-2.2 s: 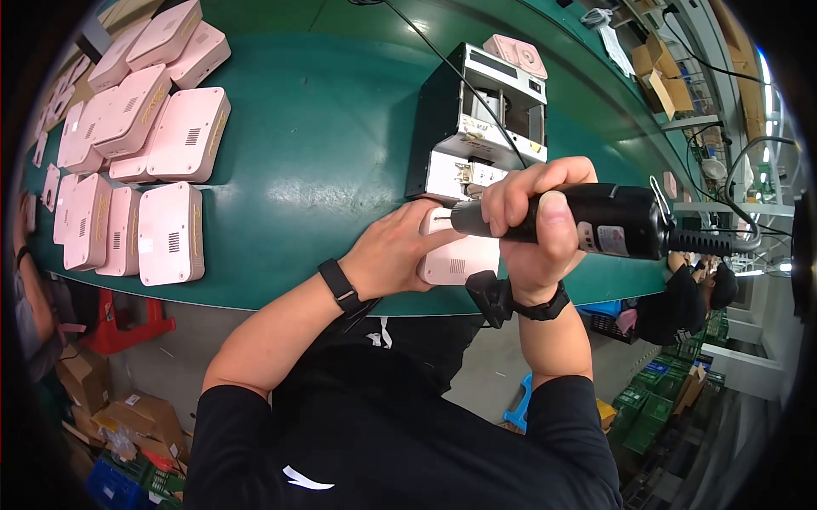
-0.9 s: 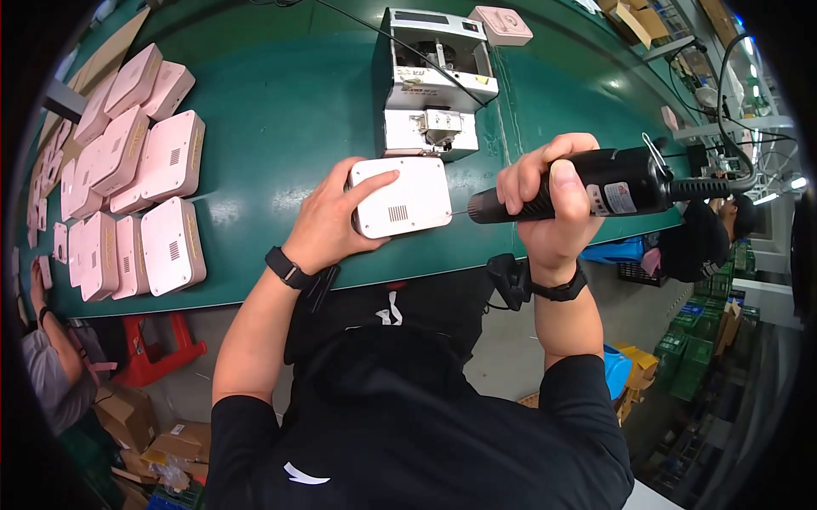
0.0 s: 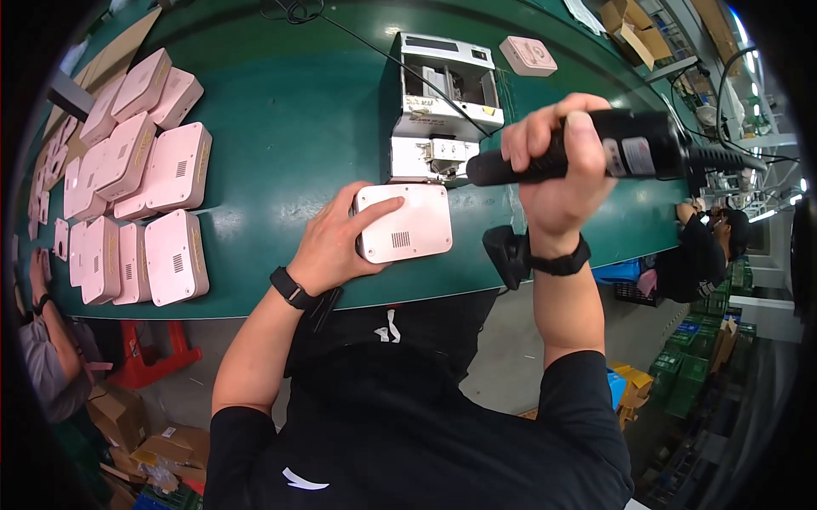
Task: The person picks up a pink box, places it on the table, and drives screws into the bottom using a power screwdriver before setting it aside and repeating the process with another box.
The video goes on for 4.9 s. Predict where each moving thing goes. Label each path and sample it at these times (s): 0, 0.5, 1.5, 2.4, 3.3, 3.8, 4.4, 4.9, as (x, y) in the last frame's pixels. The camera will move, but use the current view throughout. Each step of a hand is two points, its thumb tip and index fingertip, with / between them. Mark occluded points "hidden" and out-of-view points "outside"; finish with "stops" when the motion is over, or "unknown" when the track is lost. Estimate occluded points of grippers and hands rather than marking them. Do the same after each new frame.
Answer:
black power screwdriver: (587, 148) (559, 221) (568, 175) (461, 274) (572, 248) (556, 243) (572, 253) (566, 235)
pink plastic box: (403, 222) (398, 221) (400, 223) (395, 222) (327, 296) (300, 57) (343, 7) (343, 7)
pink plastic box: (176, 256) (176, 256) (176, 256) (176, 256) (176, 256) (176, 256) (182, 249) (388, 236)
left hand: (382, 258)/(400, 203) (387, 255)/(402, 200) (389, 257)/(405, 204) (391, 257)/(407, 204) (318, 280)/(321, 241) (261, 90)/(297, 92) (218, 265)/(183, 233) (360, 278)/(385, 227)
right hand: (569, 121)/(560, 109) (556, 200)/(538, 180) (550, 148)/(544, 136) (416, 295)/(436, 235) (567, 233)/(571, 218) (549, 225)/(556, 220) (582, 234)/(578, 231) (560, 213)/(558, 207)

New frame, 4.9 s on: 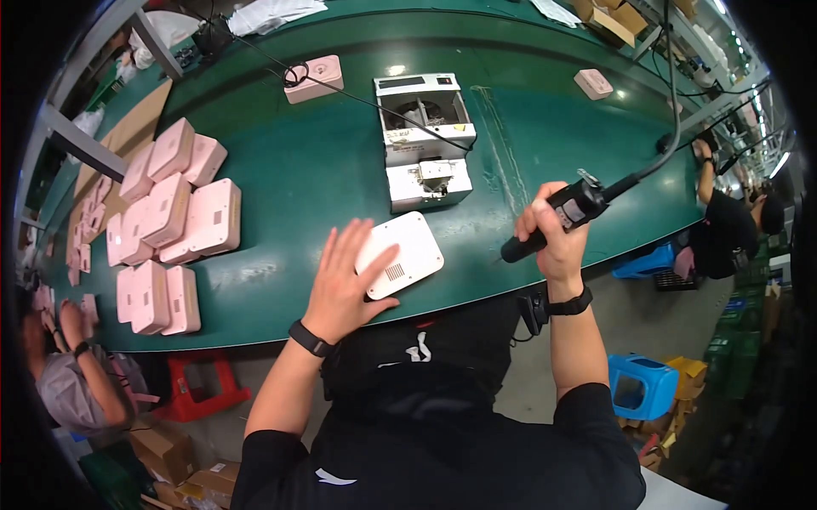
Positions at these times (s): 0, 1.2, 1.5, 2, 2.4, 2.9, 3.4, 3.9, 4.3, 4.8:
black power screwdriver: (555, 219) (505, 158) (499, 160) (493, 119) (479, 137) (487, 149) (480, 152) (486, 150) (484, 113) (470, 152)
pink plastic box: (398, 255) (406, 247) (408, 247) (422, 238) (421, 237) (420, 238) (421, 238) (426, 242) (447, 239) (447, 238)
left hand: (382, 297)/(392, 246) (401, 287)/(400, 226) (404, 287)/(405, 235) (419, 276)/(419, 226) (421, 274)/(420, 226) (420, 274)/(420, 225) (420, 276)/(420, 226) (424, 279)/(425, 229) (443, 276)/(446, 225) (443, 275)/(448, 225)
right hand: (543, 199)/(542, 195) (486, 139)/(487, 145) (477, 144)/(478, 149) (474, 95)/(473, 102) (459, 116)/(459, 125) (466, 132)/(464, 130) (450, 144)/(452, 136) (461, 129)/(464, 130) (461, 93)/(462, 94) (442, 137)/(445, 140)

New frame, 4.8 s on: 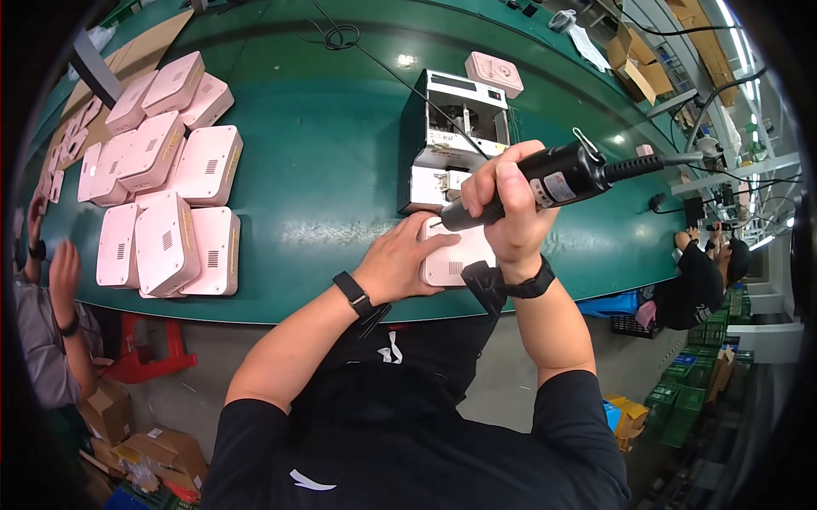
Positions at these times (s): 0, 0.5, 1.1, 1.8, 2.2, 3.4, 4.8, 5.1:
black power screwdriver: (527, 186) (521, 192) (551, 158) (545, 246) (545, 225) (508, 257) (555, 238) (506, 267)
pink plastic box: (456, 252) (457, 252) (410, 250) (410, 245) (408, 245) (398, 247) (421, 244) (414, 249)
left hand: (438, 285)/(457, 238) (438, 283)/(457, 238) (390, 283)/(400, 233) (388, 279)/(399, 230) (387, 280)/(398, 230) (388, 280)/(399, 230) (401, 280)/(412, 230) (404, 281)/(414, 232)
right hand: (506, 164)/(504, 166) (498, 166)/(497, 168) (540, 130)/(536, 132) (523, 230)/(521, 225) (526, 205)/(523, 200) (482, 250)/(484, 228) (536, 217)/(524, 202) (461, 269)/(464, 235)

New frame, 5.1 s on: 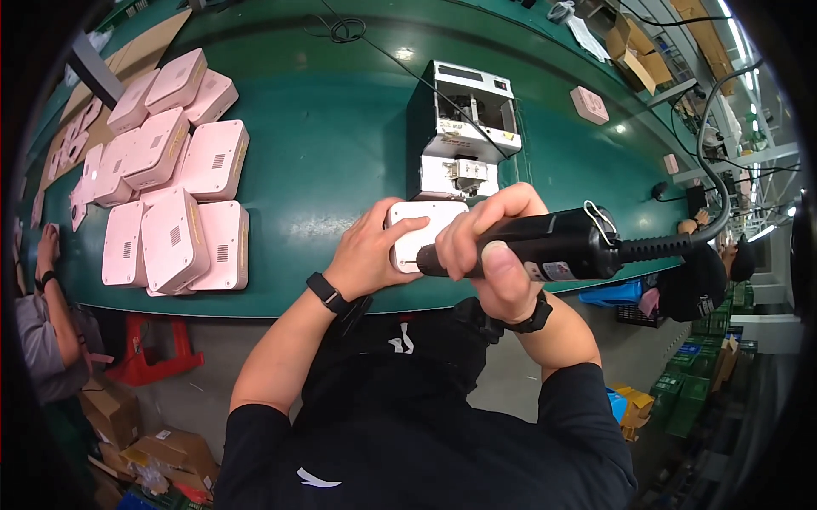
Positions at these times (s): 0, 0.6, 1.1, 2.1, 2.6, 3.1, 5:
black power screwdriver: (526, 249) (476, 244) (567, 245) (566, 258) (581, 229) (567, 142) (549, 146)
pink plastic box: (429, 236) (427, 235) (356, 209) (467, 38) stops
pink plastic box: (175, 240) (175, 240) (175, 240) (169, 247) (433, 247) (431, 240) (428, 239)
left hand: (416, 270)/(426, 220) (415, 266)/(423, 217) (296, 200)/(346, 211) (207, 278)/(172, 243) (394, 287)/(427, 250) (412, 278)/(427, 221) (418, 279)/(423, 219)
right hand: (483, 252)/(482, 219) (425, 246)/(443, 222) (576, 223)/(573, 216) (559, 244)/(567, 236) (569, 207)/(570, 205) (549, 114)/(547, 117) (530, 118)/(527, 124)

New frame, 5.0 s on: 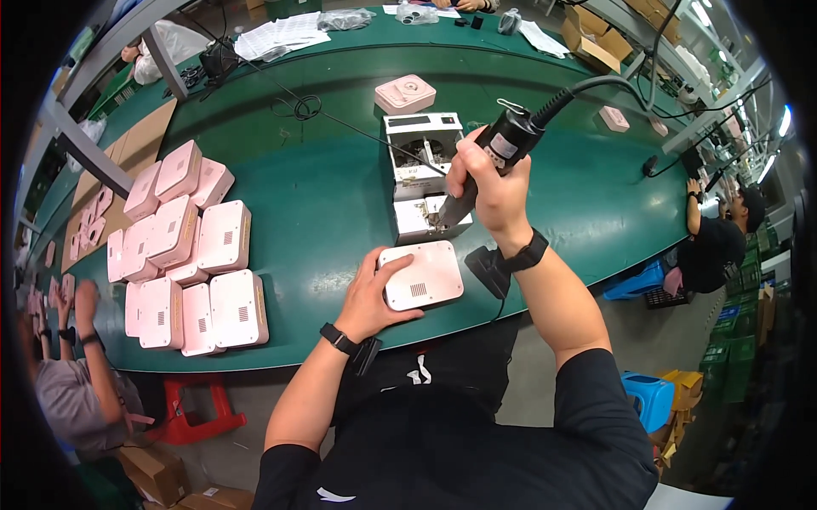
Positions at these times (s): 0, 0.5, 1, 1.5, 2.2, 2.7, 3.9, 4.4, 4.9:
black power screwdriver: (489, 166) (509, 212) (557, 242) (583, 281) (562, 264) (547, 252) (483, 192) (501, 161) (487, 197)
pink plastic box: (420, 275) (421, 274) (421, 274) (422, 274) (422, 274) (422, 274) (421, 276) (453, 274) (454, 273)
left hand: (419, 313)/(411, 258) (418, 312)/(411, 256) (423, 305)/(412, 254) (440, 298)/(439, 290) (440, 301)/(438, 293) (441, 310)/(437, 299) (412, 313)/(415, 265) (440, 310)/(448, 261) (443, 308)/(450, 260)
right hand: (463, 147)/(464, 152) (480, 198)/(480, 199) (549, 223)/(535, 213) (620, 282)/(584, 254) unknown

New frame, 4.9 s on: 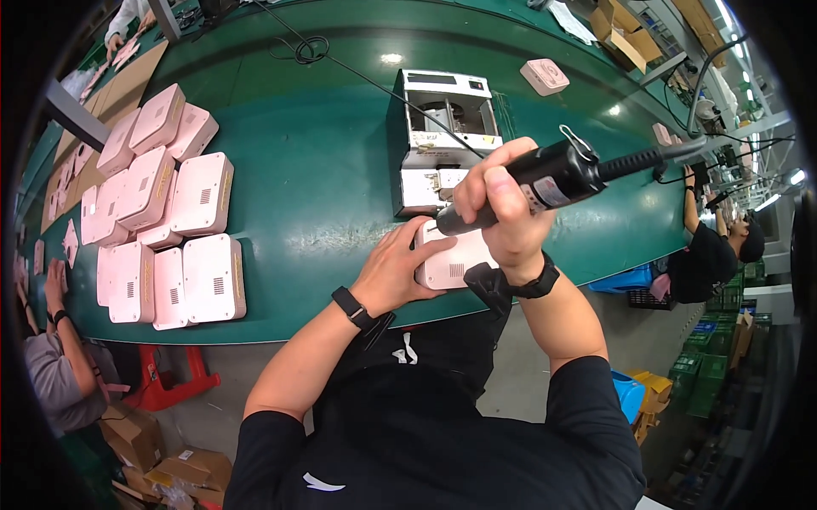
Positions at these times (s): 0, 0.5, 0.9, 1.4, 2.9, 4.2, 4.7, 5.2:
black power screwdriver: (523, 186) (512, 185) (540, 143) (571, 242) (543, 261) (550, 180) (504, 277) (494, 285)
pink plastic box: (456, 254) (454, 253) (418, 252) (411, 245) (412, 245) (437, 247) stops
left hand: (439, 290)/(454, 240) (437, 287)/(453, 238) (402, 293)/(410, 242) (395, 283)/(401, 231) (406, 289)/(402, 230) (426, 289)/(434, 234) (429, 282)/(438, 233) (430, 281)/(437, 235)
right hand: (493, 172)/(494, 167) (476, 173)/(482, 170) (529, 119)/(527, 120) (555, 221)/(548, 211) (530, 250)/(518, 227) (541, 146)/(528, 149) (480, 281)/(479, 244) (459, 280)/(467, 251)

